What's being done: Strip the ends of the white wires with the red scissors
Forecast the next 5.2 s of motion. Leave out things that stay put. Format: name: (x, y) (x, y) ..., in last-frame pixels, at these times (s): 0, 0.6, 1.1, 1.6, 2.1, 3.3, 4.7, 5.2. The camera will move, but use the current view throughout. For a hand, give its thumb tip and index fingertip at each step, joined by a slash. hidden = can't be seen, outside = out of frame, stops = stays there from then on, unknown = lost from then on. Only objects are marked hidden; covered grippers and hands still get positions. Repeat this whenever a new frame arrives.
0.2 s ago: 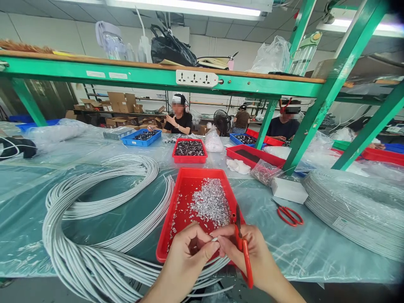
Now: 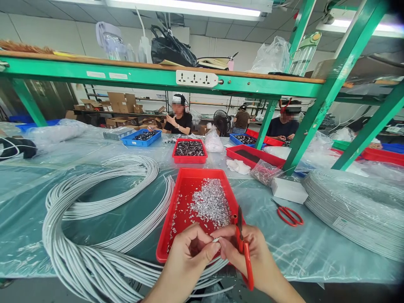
red-handled scissors: (242, 246) (241, 232) (241, 234) (237, 237) (240, 230) (224, 213) hidden hidden
bunch of white wires: (213, 242) (216, 244) (212, 242) (208, 246) (209, 239) (208, 233) (207, 263) (210, 260)
left hand: (217, 241)/(212, 255) (221, 244)/(213, 256) (219, 245)/(212, 250) (209, 243)/(208, 265) (208, 235)/(212, 251) (212, 231)/(212, 243) (201, 249)/(213, 256) (203, 246)/(217, 251)
right hand: (212, 246)/(207, 243) (219, 240)/(221, 247) (213, 239)/(219, 243) (212, 232)/(214, 244) (209, 239)/(212, 239) (215, 212)/(220, 219) unknown

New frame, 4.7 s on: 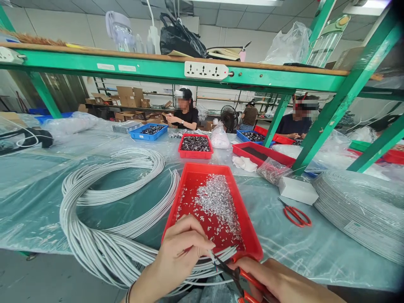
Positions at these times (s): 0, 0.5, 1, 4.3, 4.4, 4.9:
red-handled scissors: hidden hidden (251, 252) (243, 231) (243, 230) (261, 228)
bunch of white wires: (211, 254) (214, 252) (214, 253) (211, 208) (211, 208) (206, 210)
left hand: (205, 241)/(218, 248) (207, 238)/(222, 243) (219, 248)/(221, 252) (224, 210)/(224, 214) stops

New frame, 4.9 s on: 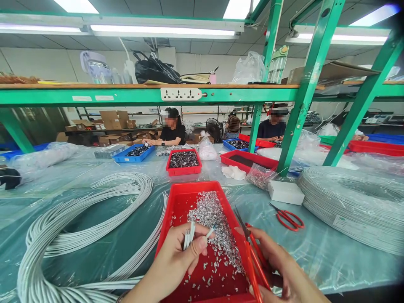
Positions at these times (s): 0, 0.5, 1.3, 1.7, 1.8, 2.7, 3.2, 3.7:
red-handled scissors: (250, 248) (251, 237) (242, 269) (238, 282) (245, 280) (249, 245) (254, 234) (236, 274)
bunch of white wires: (192, 237) (200, 256) (196, 257) (198, 257) (199, 258) (205, 261) (211, 261) (200, 253)
left hand: (210, 233)/(211, 240) (220, 252)/(218, 263) (217, 252)/(214, 265) (217, 255)/(213, 267) (219, 260)/(210, 270) (222, 256)/(218, 269) (229, 257)/(232, 267) (217, 243)/(213, 255)
right hand: (246, 284)/(240, 232) (232, 255)/(234, 219) unknown

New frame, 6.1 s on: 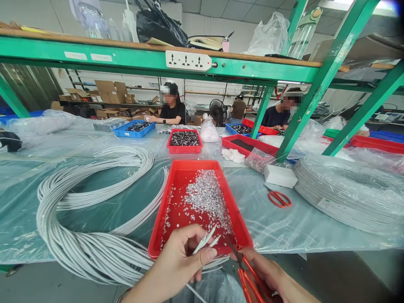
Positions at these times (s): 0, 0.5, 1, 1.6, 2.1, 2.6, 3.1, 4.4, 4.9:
red-handled scissors: hidden (238, 273) (236, 277) (237, 245) (235, 236) (245, 236) (243, 240) (234, 228) (246, 217)
bunch of white wires: (204, 242) (205, 249) (201, 249) (204, 254) (203, 246) (201, 241) (197, 235) (201, 241) (195, 241)
left hand: (218, 245)/(209, 249) (218, 251)/(213, 257) (214, 254)/(206, 270) (219, 265)/(217, 269) (216, 249)/(207, 257) (217, 240)/(204, 252) (214, 238)/(205, 245) (215, 243)/(206, 250) (208, 245)/(209, 260)

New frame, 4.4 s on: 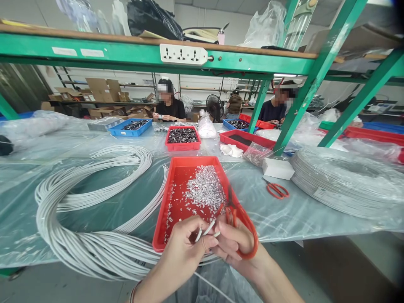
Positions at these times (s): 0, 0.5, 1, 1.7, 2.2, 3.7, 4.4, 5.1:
red-handled scissors: (236, 219) (247, 209) (224, 203) (231, 235) (236, 239) (232, 254) (233, 213) (233, 213)
bunch of white wires: (205, 233) (198, 234) (194, 218) (199, 225) (197, 229) (199, 239) (205, 234) (202, 227)
left hand: (218, 235)/(209, 242) (211, 237)/(212, 251) (204, 214)/(208, 221) (213, 224)/(208, 227) (208, 226)/(211, 240) (213, 238)/(216, 254) (213, 230)/(219, 241) (214, 223)/(210, 231)
right hand: (218, 222)/(229, 242) (222, 205)/(225, 216) (224, 203)/(231, 211) (242, 252)/(225, 223) (249, 254)/(227, 230) (257, 272)/(228, 246) (221, 215)/(228, 236) (213, 219)/(213, 225)

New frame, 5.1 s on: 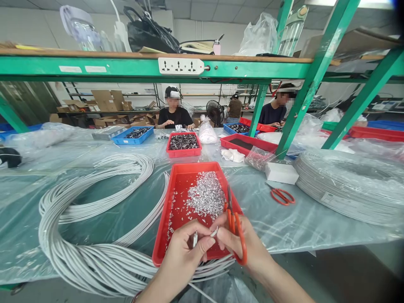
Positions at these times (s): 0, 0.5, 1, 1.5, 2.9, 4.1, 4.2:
red-handled scissors: (234, 224) (233, 224) (249, 222) (230, 207) (234, 254) (227, 233) (220, 245)
bunch of white wires: (202, 239) (206, 244) (203, 245) (197, 239) (185, 246) (196, 242) (196, 243)
left hand: (215, 235)/(211, 243) (221, 245)/(214, 253) (217, 243)/(216, 261) (209, 242)/(213, 248) (192, 245)/(196, 261) (205, 243)/(207, 260) (203, 244)/(208, 258)
right hand: (212, 231)/(214, 237) (222, 225)/(219, 244) (224, 214)/(225, 229) (224, 208)/(232, 220) (238, 264)/(224, 252) (199, 237)/(205, 248) (204, 237)/(205, 248)

